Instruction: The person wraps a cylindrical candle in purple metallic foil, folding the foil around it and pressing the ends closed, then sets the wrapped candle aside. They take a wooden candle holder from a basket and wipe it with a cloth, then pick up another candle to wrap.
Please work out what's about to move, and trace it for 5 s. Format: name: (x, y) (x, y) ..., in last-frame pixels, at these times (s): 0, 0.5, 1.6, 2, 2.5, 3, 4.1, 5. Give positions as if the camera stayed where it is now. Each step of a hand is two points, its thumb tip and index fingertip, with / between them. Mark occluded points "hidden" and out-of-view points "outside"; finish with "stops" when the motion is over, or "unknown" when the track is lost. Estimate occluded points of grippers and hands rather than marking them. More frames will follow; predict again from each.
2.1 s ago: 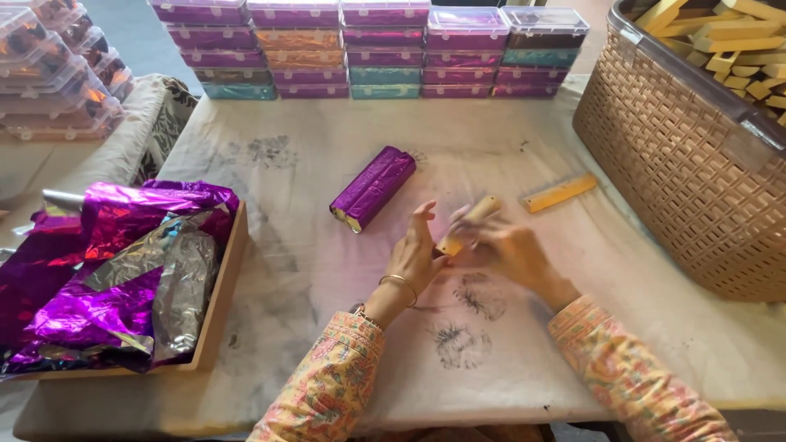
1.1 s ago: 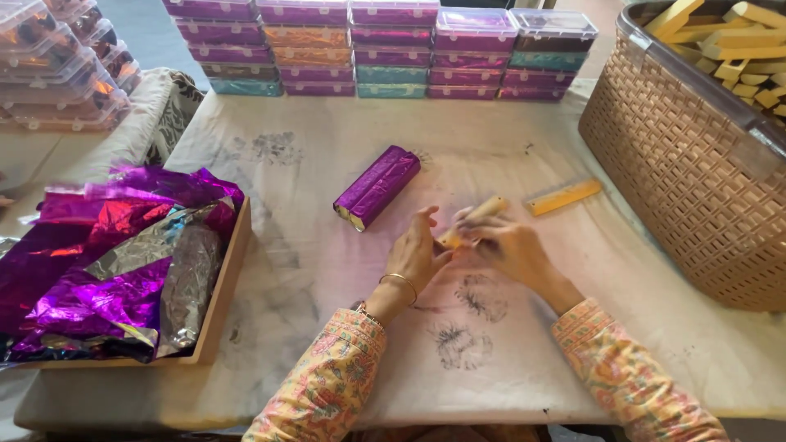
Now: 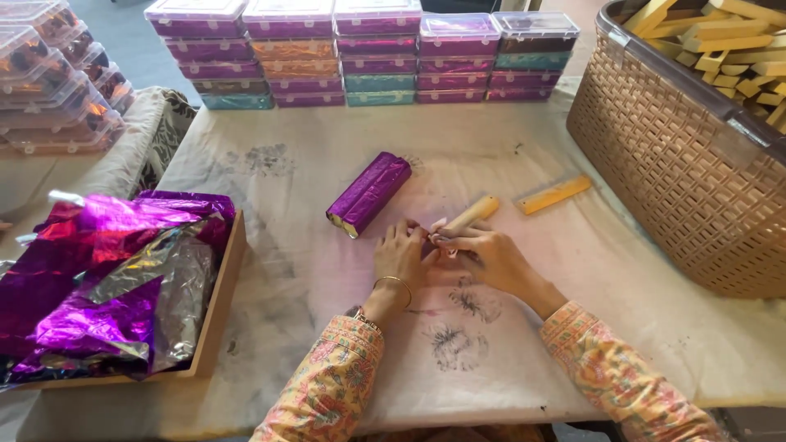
slotted wooden holder: (467, 219) (471, 225) (470, 232) (472, 234) (471, 234) (465, 226) (463, 228) (468, 225)
pale pink cloth: (445, 237) (452, 224) (481, 222) (494, 225) (487, 229) (459, 230) (484, 212) (442, 240)
left hand: (439, 252)/(425, 237) (432, 243)/(430, 230) (454, 266)/(453, 252) (444, 260)/(440, 229) (444, 262)/(440, 232) (434, 256)/(426, 219) (436, 256)/(431, 225) (435, 256)/(430, 229)
right hand: (455, 254)/(443, 240) (463, 241)/(453, 228) (479, 235)/(476, 223) (486, 226)/(491, 219) (481, 234)/(483, 222) (462, 251)/(451, 231) (482, 233)/(475, 220) (458, 246)/(440, 226)

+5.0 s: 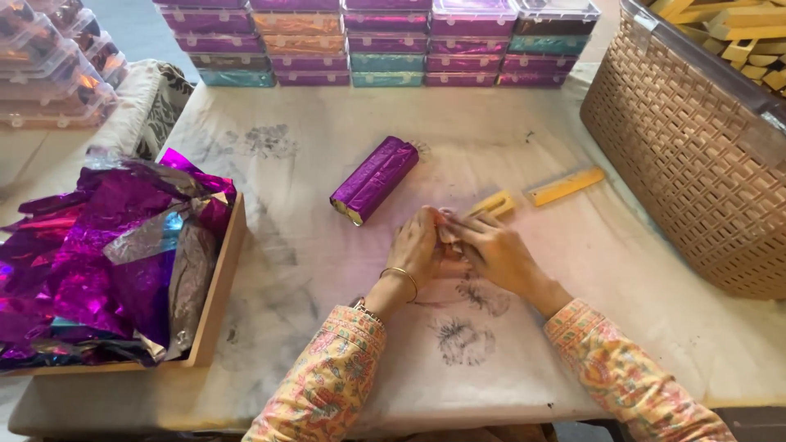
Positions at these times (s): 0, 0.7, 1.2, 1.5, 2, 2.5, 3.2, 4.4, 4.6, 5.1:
pale pink cloth: (451, 231) (493, 206) (492, 204) (458, 229) (509, 187) (494, 204) (489, 215) (456, 228) (493, 213) (486, 197)
left hand: (442, 246)/(438, 219) (445, 248)/(440, 218) (445, 248)/(440, 218) (445, 249)/(440, 220) (444, 239)/(441, 220) (446, 249)/(435, 228) (443, 249)/(434, 234) (445, 251)/(436, 233) (446, 251)/(437, 231) (446, 241)/(444, 223)
right hand: (467, 237)/(450, 216) (494, 222)/(484, 205) (494, 221)/(481, 207) (470, 247)/(452, 229) (516, 205)/(504, 190) (495, 222)/(485, 202) (485, 232)/(480, 218) (471, 244)/(455, 228) (499, 223)/(480, 203) (492, 213)/(483, 199)

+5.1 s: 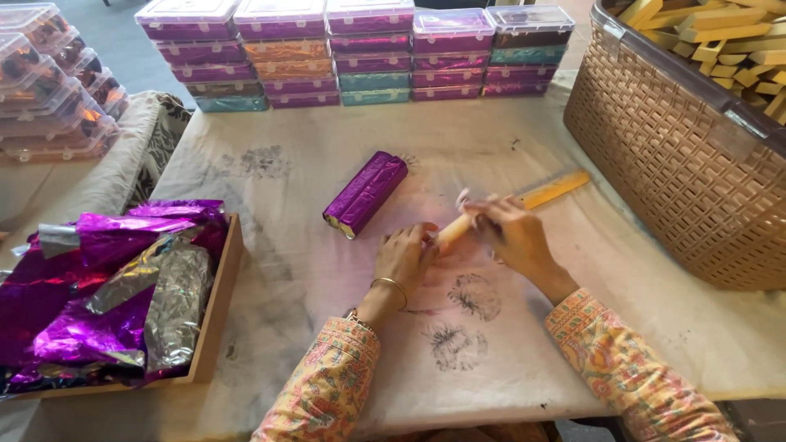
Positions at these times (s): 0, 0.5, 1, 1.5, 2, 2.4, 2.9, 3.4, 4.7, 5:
slotted wooden holder: (462, 226) (459, 225) (462, 230) (467, 232) (470, 228) (469, 229) (464, 240) stops
flat wooden lid strip: (553, 190) (553, 190) (553, 190) (553, 190) (558, 191) (539, 192) (464, 231) stops
pale pink cloth: (470, 205) (458, 238) (476, 234) (504, 217) (618, 228) stops
left hand: (436, 250)/(434, 232) (454, 265)/(440, 232) (434, 257)/(425, 222) (433, 258)/(425, 226) (431, 250)/(421, 214) (427, 250)/(420, 219) (432, 252)/(432, 222) (439, 255)/(437, 230) (425, 252)/(423, 228) (425, 253)/(423, 230)
right hand: (478, 220)/(469, 206) (460, 239)/(451, 230) (468, 235)/(464, 221) (505, 222)/(503, 215) (538, 216)/(531, 187) (521, 207)/(524, 189) (471, 246)/(470, 212) (461, 251)/(455, 223) (486, 248)/(479, 219) (489, 247)/(482, 222)

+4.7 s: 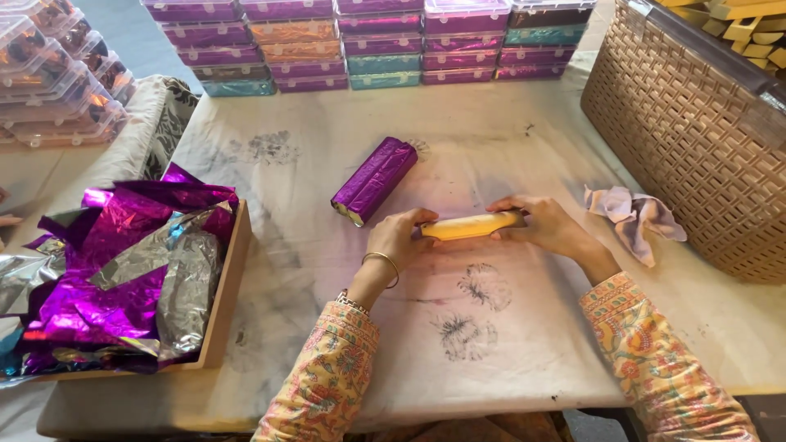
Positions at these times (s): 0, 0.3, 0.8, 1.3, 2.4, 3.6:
left hand: (435, 241)/(433, 217) (435, 242)/(433, 218) (436, 229)/(423, 213) (431, 224)/(422, 217) (432, 236)/(426, 203) (441, 232)/(441, 205)
right hand: (498, 238)/(491, 208) (502, 237)/(494, 211) (502, 225)/(498, 207) (493, 238)/(489, 207) (497, 234)/(498, 207) (451, 245)/(455, 201)

